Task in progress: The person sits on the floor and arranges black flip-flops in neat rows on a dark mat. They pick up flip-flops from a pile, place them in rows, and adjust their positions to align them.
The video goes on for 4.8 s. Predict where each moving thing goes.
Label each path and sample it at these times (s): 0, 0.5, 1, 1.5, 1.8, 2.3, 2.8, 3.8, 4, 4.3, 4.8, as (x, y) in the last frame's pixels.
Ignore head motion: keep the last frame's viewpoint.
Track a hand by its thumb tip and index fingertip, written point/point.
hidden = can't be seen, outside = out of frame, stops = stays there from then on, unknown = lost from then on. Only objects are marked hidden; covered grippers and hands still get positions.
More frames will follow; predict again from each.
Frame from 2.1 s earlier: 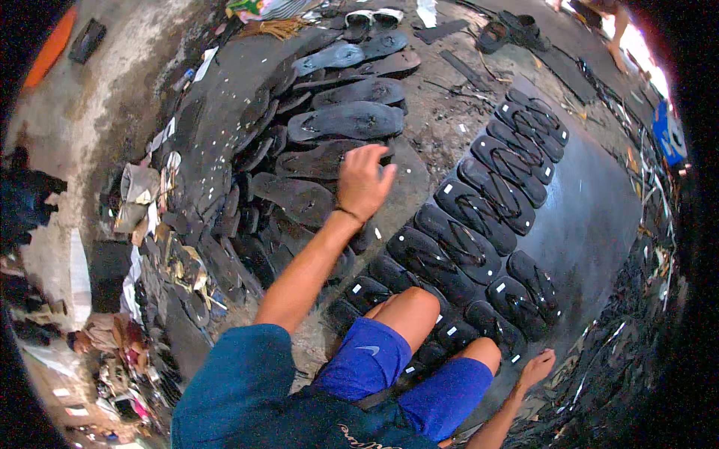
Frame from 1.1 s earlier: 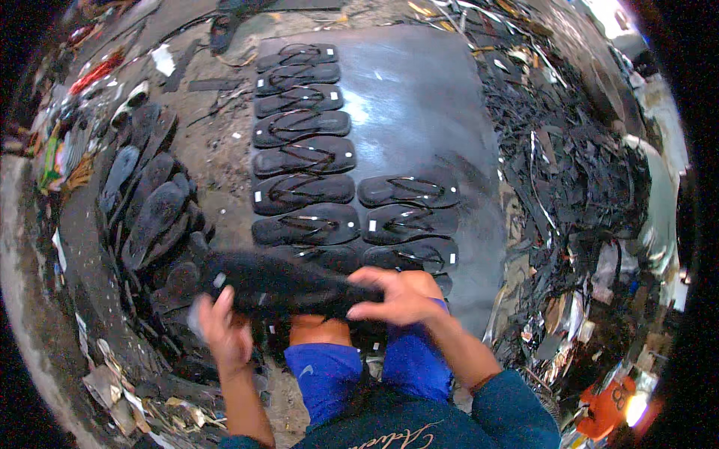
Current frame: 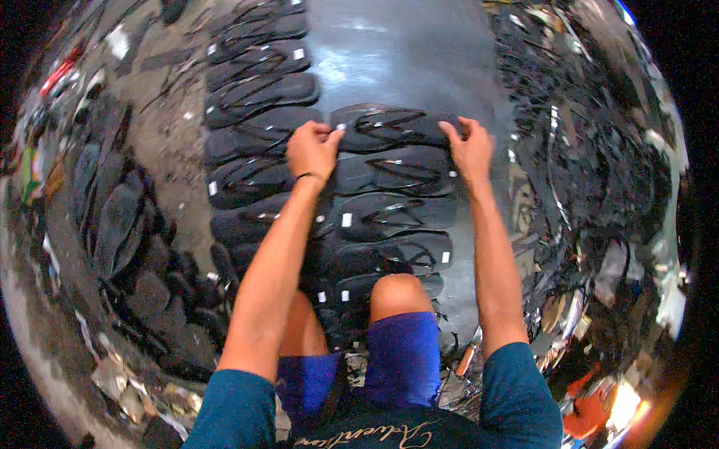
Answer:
black flip-flop: (224, 269) (230, 289) (231, 276) (382, 88) (386, 98) (380, 90) stops
black flip-flop: (118, 228) (118, 228) (118, 228) (118, 228) (118, 228) (118, 228) (108, 234) (375, 52) (373, 63) (375, 62) (370, 57)
left hand: (337, 134)/(321, 133) (239, 280)/(202, 266) (167, 269)/(178, 230) (333, 90)/(320, 80) (339, 97)/(326, 83) (267, 105)/(246, 87) (134, 219)/(107, 193) (316, 66)/(305, 68) (319, 69)/(304, 75) (321, 75)/(309, 73) (278, 73)/(278, 64)
right hand: (438, 124)/(459, 119) (364, 193)/(372, 175) (292, 316)/(272, 288) (437, 86)/(445, 81) (434, 95)/(443, 92) (459, 100)/(469, 99) (222, 182)/(228, 177) (431, 48)/(443, 45) (426, 62)/(438, 61) (426, 69)/(444, 67) (434, 80)/(458, 71)

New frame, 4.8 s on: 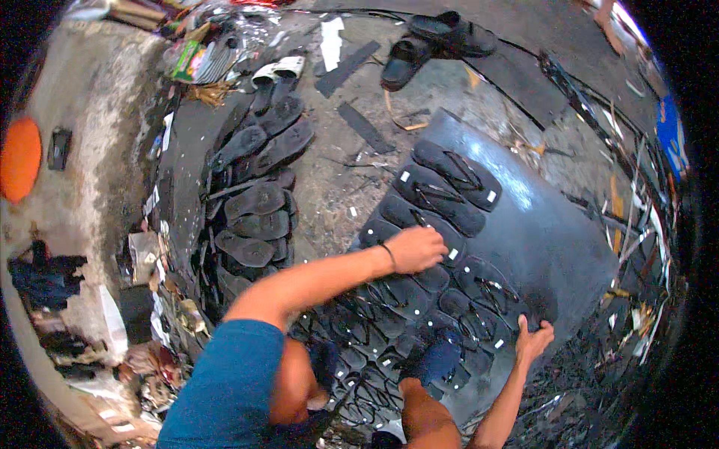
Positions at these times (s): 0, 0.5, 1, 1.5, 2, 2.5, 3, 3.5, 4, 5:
black flip-flop: (279, 150) (292, 142) (521, 259) (513, 269) stops
black flip-flop: (238, 148) (238, 148) (238, 148) (238, 148) (238, 148) (238, 148) (238, 149) (305, 187) (479, 248) (531, 236)
black flip-flop: (279, 117) (279, 117) (279, 117) (279, 117) (279, 117) (279, 117) (279, 117) (332, 149) (346, 178) (346, 178)
left hand: (435, 257)/(441, 249) (277, 159)/(275, 135) (481, 233)/(486, 217) (489, 244)/(489, 225) (476, 248)/(477, 242) (270, 166)/(267, 160) (233, 155)/(228, 141) (280, 208)/(278, 183) (441, 231)/(451, 200) (498, 216)/(488, 208)
right hand: (524, 319)/(545, 323) (553, 315)/(567, 317) (545, 289)/(560, 279) (541, 291)/(550, 292) (553, 300)/(562, 299) (538, 312)/(540, 316) (543, 318)/(550, 315) (445, 287)/(454, 275) (484, 305)/(494, 284) (554, 260)/(569, 263)

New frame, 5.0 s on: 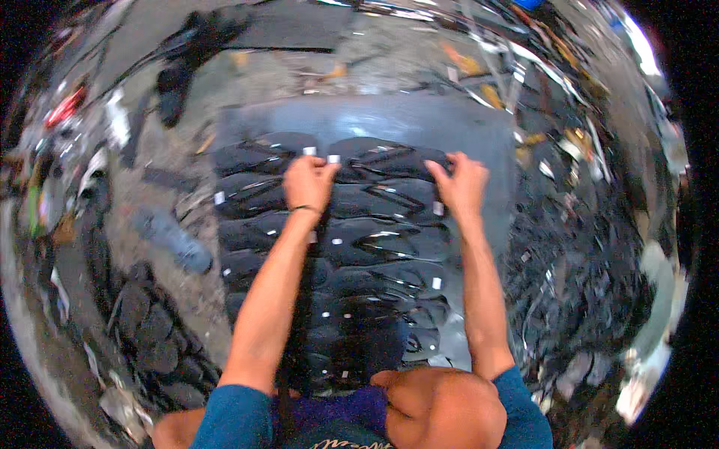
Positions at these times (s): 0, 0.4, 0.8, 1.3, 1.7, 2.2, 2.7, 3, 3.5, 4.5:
black flip-flop: (172, 238) (153, 235) (199, 223) (308, 223) (329, 226) (229, 190) (376, 94) (391, 126) (387, 125) (394, 113)
black rubber strip: hidden hidden hidden hidden (568, 200) (465, 85) (462, 80) (462, 80) (462, 80) hidden
left hand: (338, 167)/(323, 166) (198, 225)/(165, 233) (252, 259)/(200, 235) (296, 275)/(278, 240) (313, 284)/(307, 247) (194, 237)/(189, 223) (315, 93)/(314, 94) (338, 126)/(319, 122) (331, 123)/(313, 119) (97, 340)/(94, 333)
right hand: (431, 166)/(453, 157) (434, 193)/(452, 178) (259, 227)/(239, 208) (487, 177)/(490, 185) (551, 213)/(560, 208) (421, 104)/(424, 94) (447, 107)/(446, 98) (447, 133)/(456, 129) (437, 133)/(450, 133) (328, 193)/(349, 199)

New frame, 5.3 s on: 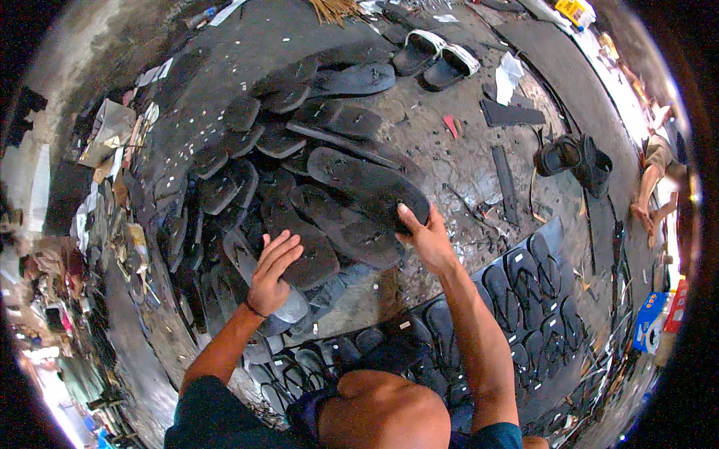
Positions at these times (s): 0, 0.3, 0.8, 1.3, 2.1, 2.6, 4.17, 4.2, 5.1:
black flip-flop: (367, 187) (367, 194) (552, 310) (540, 373) (543, 354) hidden hidden hidden hidden
black flip-flop: (346, 227) (349, 240) (512, 317) (520, 364) (533, 374) outside outside outside outside
black flip-flop: (264, 275) (256, 271) (464, 289) (452, 385) stops
left hand: (282, 272)/(302, 251) (284, 291)/(297, 268) (437, 297)/(452, 288) (500, 341)/(530, 343) (531, 329)/(544, 347) (547, 419)/(561, 425) outside outside outside/(393, 445)
right hand: (398, 209)/(404, 198) (410, 239)/(427, 225) (543, 346)/(544, 341) (523, 392)/(523, 387) (544, 381)/(548, 381) outside outside outside outside

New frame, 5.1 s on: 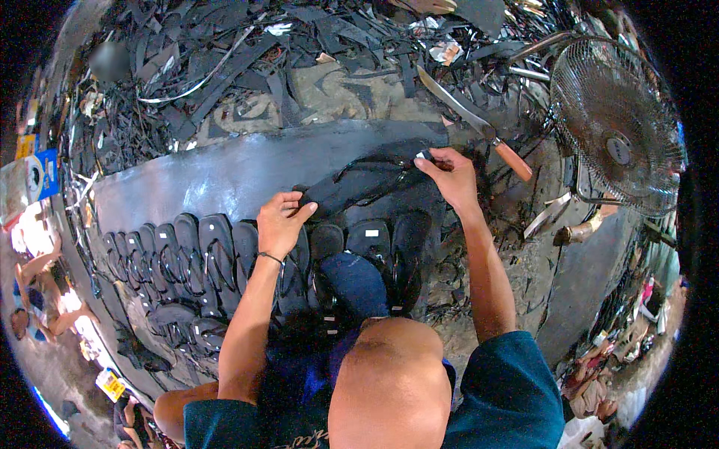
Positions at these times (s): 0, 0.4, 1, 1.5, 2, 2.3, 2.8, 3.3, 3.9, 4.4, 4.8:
black flip-flop: hidden hidden (161, 307) (136, 313) (261, 179) (270, 174) (239, 193) (249, 187) stops
black flip-flop: (216, 335) (216, 335) (216, 335) (216, 335) (216, 335) (216, 335) (217, 339) (218, 342) (86, 284) (181, 196) (191, 192)
left hand: (313, 206)/(297, 197) (310, 202)/(295, 191) (187, 289)/(170, 282) (140, 331)/(136, 334) (218, 206)/(215, 201) (231, 202)/(218, 201) (217, 213)/(209, 207) (229, 331)/(202, 334) (75, 296)/(71, 281) (156, 218)/(155, 213) (169, 213)/(164, 209)
right hand: (418, 162)/(428, 154) (426, 156)/(446, 143) (458, 172)/(455, 161) (458, 158)/(466, 140) (310, 152)/(315, 134) (313, 156)/(325, 138) (264, 165)/(257, 121) (251, 300)/(234, 285) (114, 285)/(109, 247) (216, 170)/(225, 150) (228, 175)/(242, 158)

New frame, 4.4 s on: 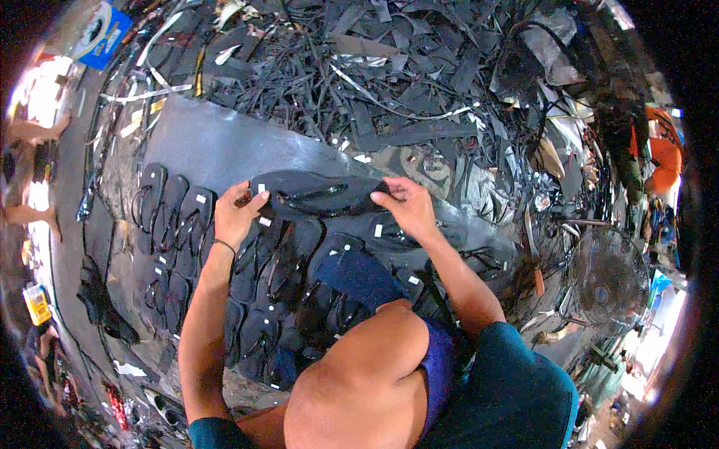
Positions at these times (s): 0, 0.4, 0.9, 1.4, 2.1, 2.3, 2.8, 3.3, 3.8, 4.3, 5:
black flip-flop: hidden hidden hidden hidden hidden hidden hidden outside outside (330, 448) (316, 428)
left hand: (265, 194)/(253, 185) (275, 196)/(261, 185) (277, 197)/(261, 188) (300, 222)/(301, 211) (302, 215)/(296, 184) (301, 213)/(295, 180) (208, 432)/(207, 433) (324, 421)/(318, 448) outside outside (314, 434)/(300, 422)
right hand: (375, 196)/(384, 181) (379, 206)/(390, 196) (371, 204)/(384, 179) (363, 185)/(367, 166) (365, 200)/(364, 170) (363, 220)/(355, 186) (240, 185)/(247, 179) (275, 412)/(266, 420) (296, 433)/(277, 432) outside/(310, 438) (251, 412)/(252, 406)

